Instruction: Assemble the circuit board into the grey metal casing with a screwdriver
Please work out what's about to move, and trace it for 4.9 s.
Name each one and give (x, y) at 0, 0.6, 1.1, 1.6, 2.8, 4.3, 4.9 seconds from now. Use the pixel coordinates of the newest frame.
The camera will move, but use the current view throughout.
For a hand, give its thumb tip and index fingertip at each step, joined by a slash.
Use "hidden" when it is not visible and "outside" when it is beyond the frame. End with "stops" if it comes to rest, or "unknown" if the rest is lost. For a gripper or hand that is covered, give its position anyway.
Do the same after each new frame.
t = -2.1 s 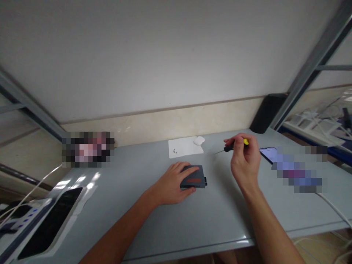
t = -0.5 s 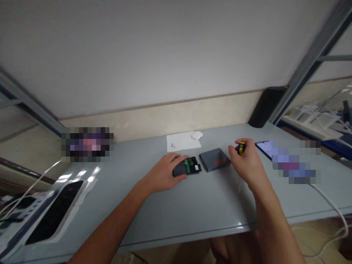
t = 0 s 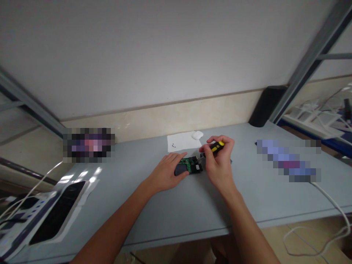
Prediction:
black and yellow screwdriver: (212, 150) (207, 149) (205, 148) (182, 142) (195, 140) stops
left hand: (187, 173)/(189, 155) (190, 172)/(193, 160) (190, 172)/(194, 165) (191, 171)/(193, 165) (186, 165)/(189, 160) stops
right hand: (206, 145)/(215, 142) (201, 147)/(208, 143) (199, 146)/(204, 142) (180, 133)/(174, 133) (195, 128)/(197, 130) (196, 128)/(197, 126) (197, 127)/(194, 125)

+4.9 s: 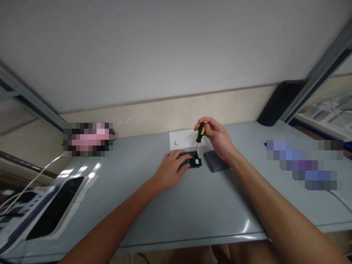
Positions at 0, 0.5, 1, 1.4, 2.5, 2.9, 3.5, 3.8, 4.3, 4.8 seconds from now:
right hand: (203, 124)/(200, 122) (205, 124)/(205, 125) (205, 122)/(202, 124) (205, 123)/(203, 123) (204, 126)/(204, 124) (203, 128)/(206, 128) (204, 125)/(203, 124) (203, 126)/(201, 120) (206, 124)/(204, 124) (205, 124)/(206, 126)

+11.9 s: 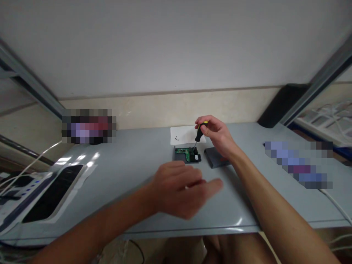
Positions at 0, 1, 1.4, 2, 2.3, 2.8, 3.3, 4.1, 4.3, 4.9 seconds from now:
left hand: (201, 189)/(217, 192) (190, 161)/(193, 156) stops
right hand: (200, 127)/(199, 124) (204, 121)/(204, 122) (203, 123)/(203, 118) (204, 122)/(203, 121) (203, 124)/(202, 120) (205, 121)/(203, 120) (203, 122)/(203, 121) (206, 121)/(206, 123) (208, 119)/(205, 119) (205, 123)/(205, 122)

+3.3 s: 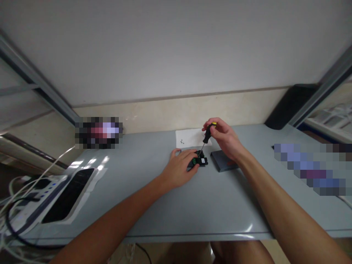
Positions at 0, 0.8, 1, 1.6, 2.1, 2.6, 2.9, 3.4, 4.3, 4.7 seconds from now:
left hand: (197, 165)/(199, 161) (197, 165)/(199, 161) (197, 165)/(199, 161) (197, 165)/(199, 161) (197, 165)/(199, 161) (197, 165)/(199, 161) (197, 165)/(199, 161) (197, 165)/(199, 160) (198, 165)/(199, 152) (197, 165)/(200, 155)
right hand: (209, 126)/(209, 125) (212, 126)/(212, 127) (214, 124)/(210, 124) (211, 127)/(211, 126) (210, 128)/(208, 122) (213, 123)/(211, 123) (210, 125)/(210, 118) (210, 125)/(210, 120) (219, 116)/(216, 128) (218, 117)/(215, 129)

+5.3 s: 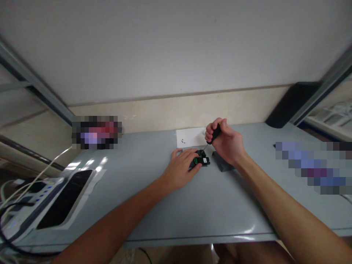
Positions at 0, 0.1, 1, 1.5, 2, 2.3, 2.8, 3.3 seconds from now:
left hand: (200, 164)/(200, 160) (200, 164)/(200, 158) (198, 164)/(199, 157) (198, 164)/(199, 159) (198, 163)/(200, 158) (198, 163)/(200, 157) (195, 157)/(196, 159) (193, 155)/(195, 157)
right hand: (221, 116)/(217, 129) (221, 116)/(217, 129) (221, 118)/(218, 130) (220, 118)/(218, 130) (221, 115)/(220, 129) (223, 114)/(221, 128) (226, 112)/(222, 126) (220, 120)/(222, 122)

